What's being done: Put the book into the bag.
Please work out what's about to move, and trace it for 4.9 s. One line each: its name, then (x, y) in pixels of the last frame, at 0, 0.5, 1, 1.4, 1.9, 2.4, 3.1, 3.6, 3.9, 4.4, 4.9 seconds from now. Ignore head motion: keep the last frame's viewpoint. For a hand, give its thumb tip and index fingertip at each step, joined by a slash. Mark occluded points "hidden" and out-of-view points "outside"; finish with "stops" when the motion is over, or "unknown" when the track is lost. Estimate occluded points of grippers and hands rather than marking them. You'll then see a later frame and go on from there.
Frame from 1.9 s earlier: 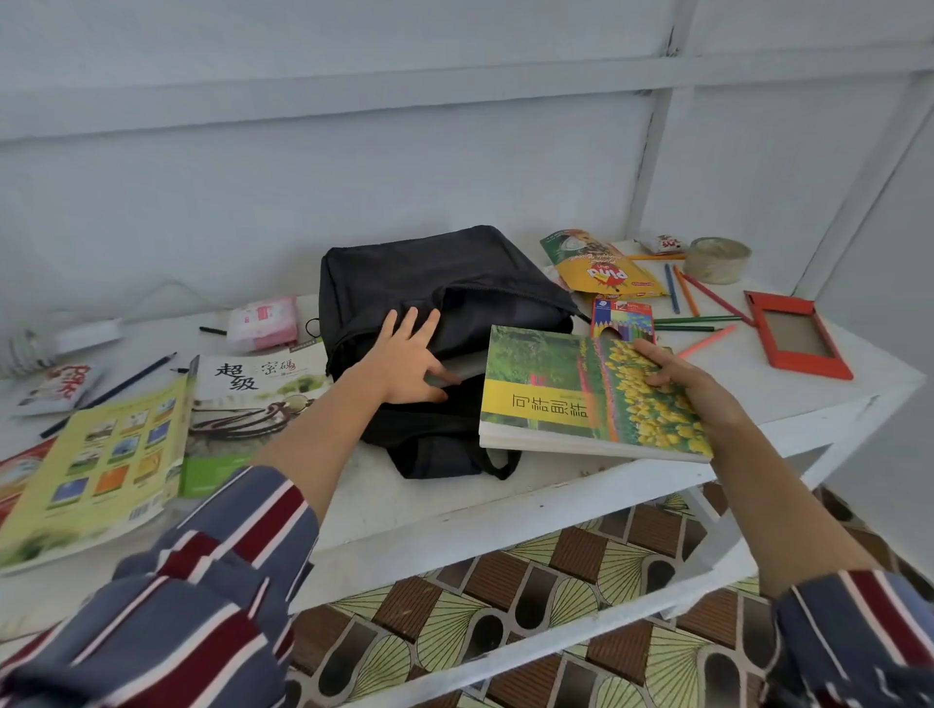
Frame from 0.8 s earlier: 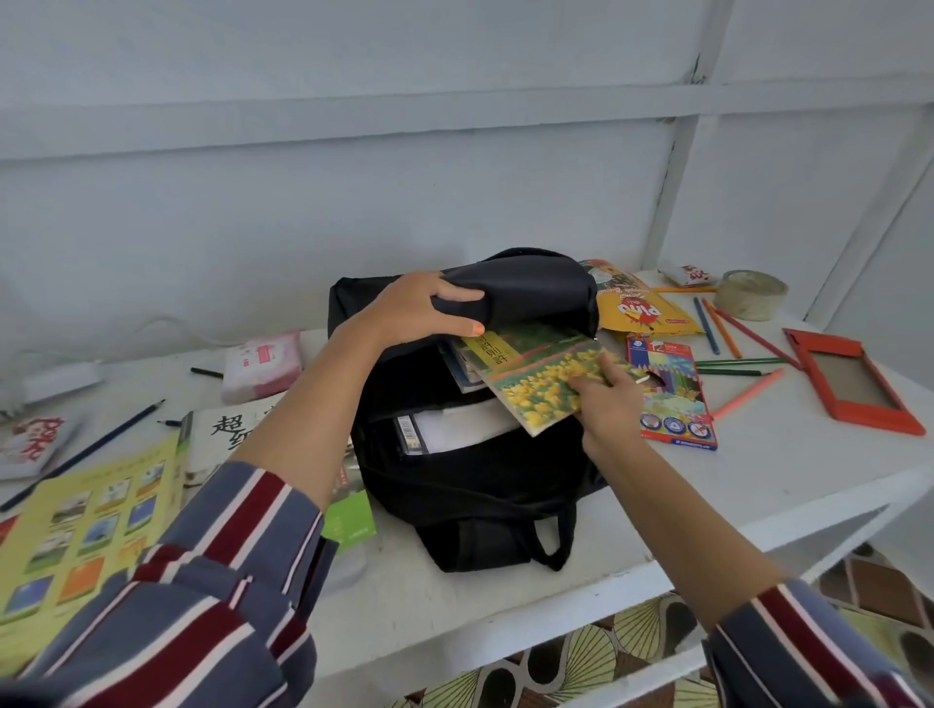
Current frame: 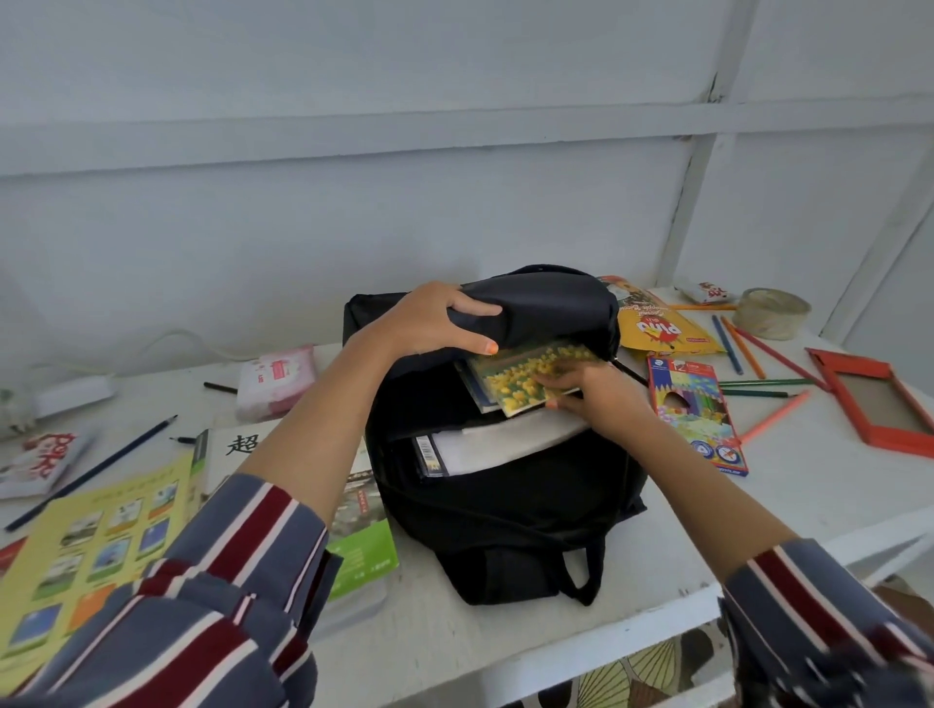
green and white book with yellow back cover: (190, 518) (190, 518) (190, 518) (190, 518) (190, 518) (190, 518) (237, 530) (296, 496) (328, 482) (238, 400) (219, 376)
left hand: (496, 347)/(506, 308) (492, 347)/(501, 309) (496, 371)/(508, 342) (487, 393)/(495, 372) (225, 471)/(231, 444) (96, 599)/(99, 585) (179, 631)/(161, 634) (191, 625)/(168, 613) (220, 604)/(196, 587) (118, 527)/outside (33, 438)/(57, 376)
right hand: (546, 400)/(534, 373) (525, 383)/(519, 367) (533, 385)/(531, 367) (522, 433)/(512, 417) (291, 468)/(273, 447) (204, 453)/(176, 429) (201, 451)/(172, 442) (222, 403)/(186, 382) (280, 359)/(220, 342) (230, 249)/(259, 225) (274, 218)/(325, 216)

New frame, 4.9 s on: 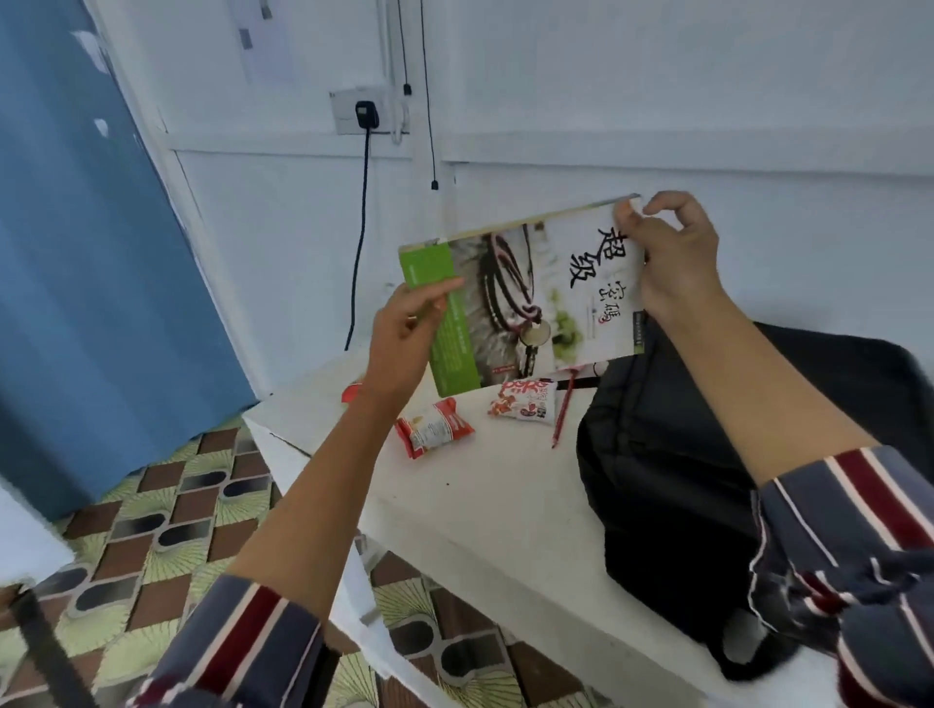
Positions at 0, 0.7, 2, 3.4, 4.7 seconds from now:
green and white book with yellow back cover: (528, 298) (648, 466) outside (807, 451) (820, 441)
left hand: (443, 295)/(464, 269) (576, 370)/(602, 342) (785, 411)/(803, 362) (761, 387)/(813, 327) (758, 377)/(807, 322)
right hand: (612, 211)/(649, 216) (775, 500)/(835, 393) outside (809, 525)/(804, 490) (791, 479)/(775, 443)

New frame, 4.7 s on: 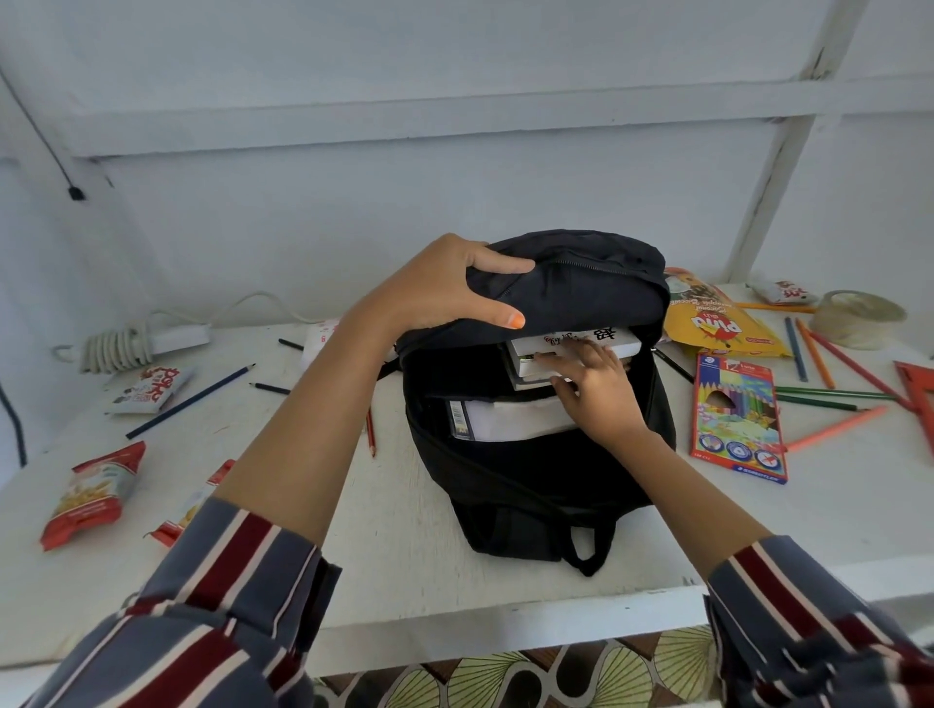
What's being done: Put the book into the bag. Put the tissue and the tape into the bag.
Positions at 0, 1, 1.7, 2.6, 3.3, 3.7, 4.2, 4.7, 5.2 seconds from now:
left hand: (521, 320)/(535, 262) (522, 325)/(537, 266) (518, 304)/(528, 250) (514, 291)/(521, 239) (538, 462)/(547, 450) (529, 530)/(541, 506) (506, 529)/(514, 465) (383, 400)/(376, 357) (300, 363)/(292, 322)
right hand: (561, 386)/(541, 363) (556, 391)/(537, 342) (561, 402)/(546, 344) (561, 401)/(551, 344) (673, 347)/(659, 347) (565, 425)/(551, 405) (548, 465)/(539, 436) (444, 384)/(424, 350) (344, 338)/(333, 308)

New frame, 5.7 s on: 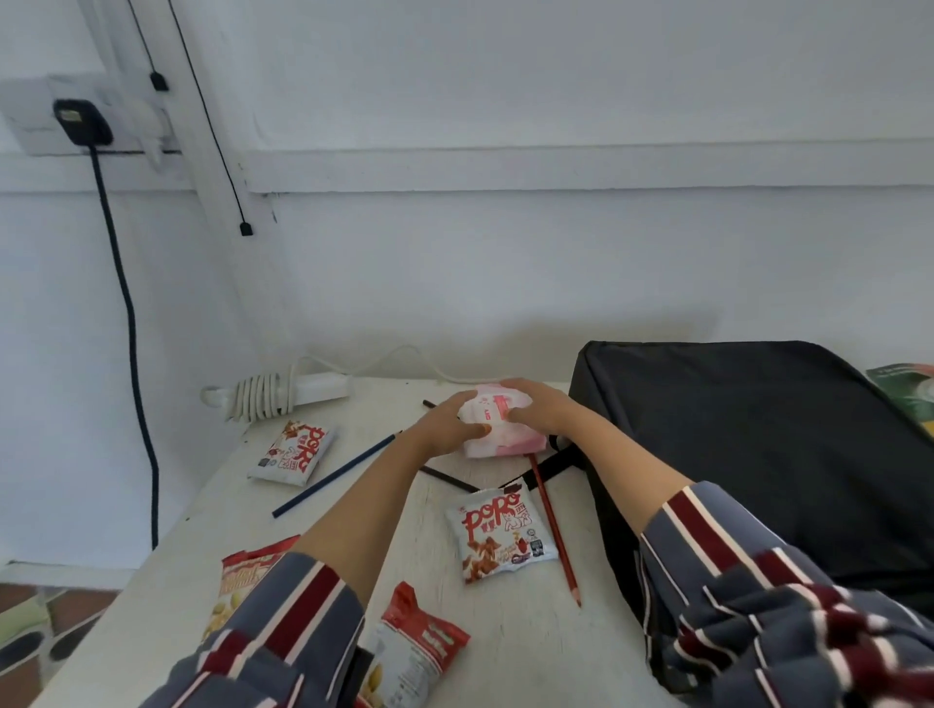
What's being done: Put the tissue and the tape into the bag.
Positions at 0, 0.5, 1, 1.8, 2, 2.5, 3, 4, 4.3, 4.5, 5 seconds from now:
pink tissue pack: (501, 420) (496, 404) (570, 385) outside outside outside outside outside outside outside (762, 593)
black backpack: (759, 474) (759, 474) (759, 474) (759, 474) (759, 474) (746, 519) (717, 517) (723, 521) (725, 520) (730, 522) (745, 530)
left hand: (488, 427)/(476, 392) (477, 438)/(483, 388) (548, 434)/(556, 358) outside/(924, 526) outside/(916, 562) (863, 702)/outside (774, 452)/(823, 434) (783, 588)/(762, 521) (785, 552)/(759, 485) (798, 515)/(778, 453) (758, 466)/(777, 423)
right hand: (503, 411)/(500, 381) (503, 412)/(498, 376) (577, 406)/(571, 353) outside outside outside outside outside outside outside (784, 610)/(751, 536)

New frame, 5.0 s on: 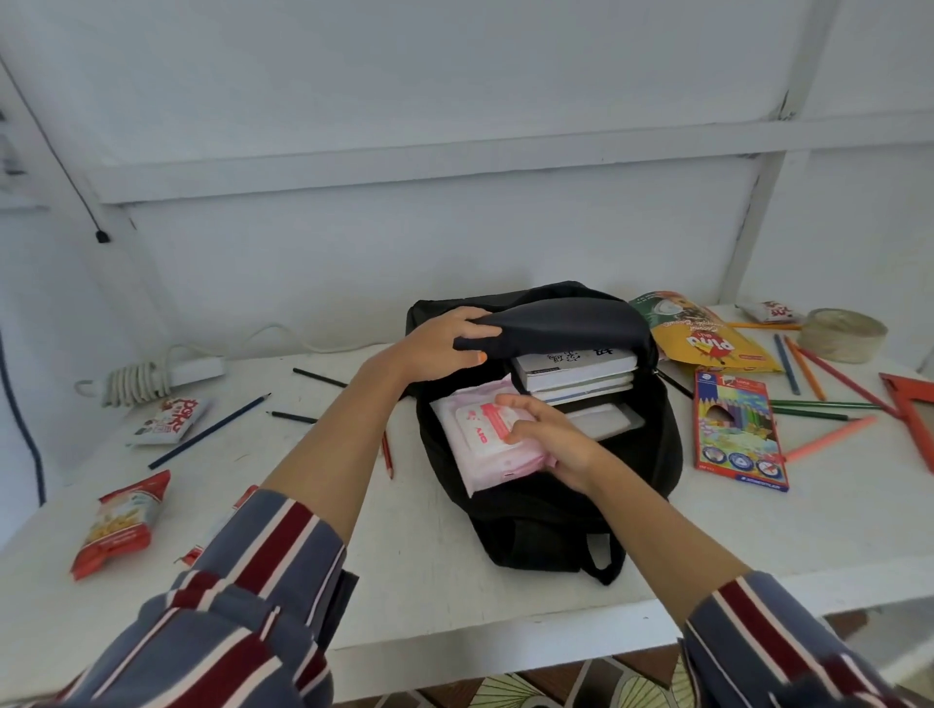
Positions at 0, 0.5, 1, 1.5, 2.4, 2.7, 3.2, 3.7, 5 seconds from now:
pink tissue pack: (490, 434) (485, 425) (482, 404) (483, 396) (475, 375) (475, 373) (475, 373) (481, 377) hidden
black backpack: (540, 423) (541, 425) (545, 428) (545, 428) (550, 434) (551, 436) (551, 437) (540, 431) (450, 401)
left hand: (481, 352)/(499, 325) (480, 360)/(498, 322) (479, 364)/(498, 320) (478, 357)/(497, 315) (477, 351)/(497, 314) (477, 350)/(497, 314) (477, 350)/(497, 314) (479, 368)/(500, 341) (875, 363)/(861, 322)
right hand: (503, 441)/(489, 402) (494, 461)/(478, 417) (486, 444)/(465, 402) (480, 452)/(464, 414) (460, 422)/(459, 388) (461, 413)/(454, 379) (455, 419)/(449, 388) (480, 429)/(468, 397) (917, 391)/(908, 359)

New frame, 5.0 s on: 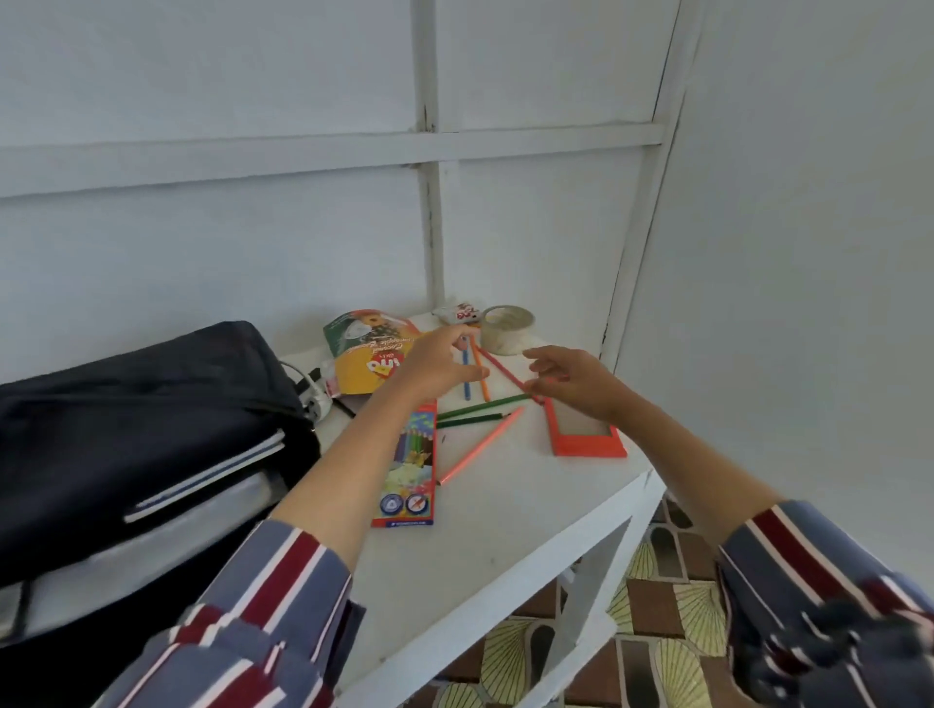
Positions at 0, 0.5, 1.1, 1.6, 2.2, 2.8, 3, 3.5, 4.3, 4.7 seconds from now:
roll of clear tape: (506, 328) (506, 328) (508, 321) (479, 327) (316, 468) (188, 601) (153, 618) (107, 647) (88, 614) (20, 578)
black backpack: (139, 489) (139, 489) (139, 489) (139, 489) (139, 489) (203, 453) (206, 457) (243, 459) (276, 472) (287, 481)
left hand: (490, 368)/(481, 328) (504, 340)/(487, 304) (500, 342)/(493, 303) (475, 362)/(455, 304) (302, 528)/(282, 427) (43, 672)/(63, 577) outside outside/(18, 564) (15, 536)/(55, 468) outside/(37, 416)
right hand: (524, 386)/(521, 355) (532, 341)/(534, 304) (519, 345)/(515, 307) (495, 357)/(487, 305) (344, 510)/(328, 429) (243, 639)/(209, 555) (210, 670)/(177, 558) (155, 677)/(126, 584) (109, 652)/(105, 563) (8, 608)/(54, 528)

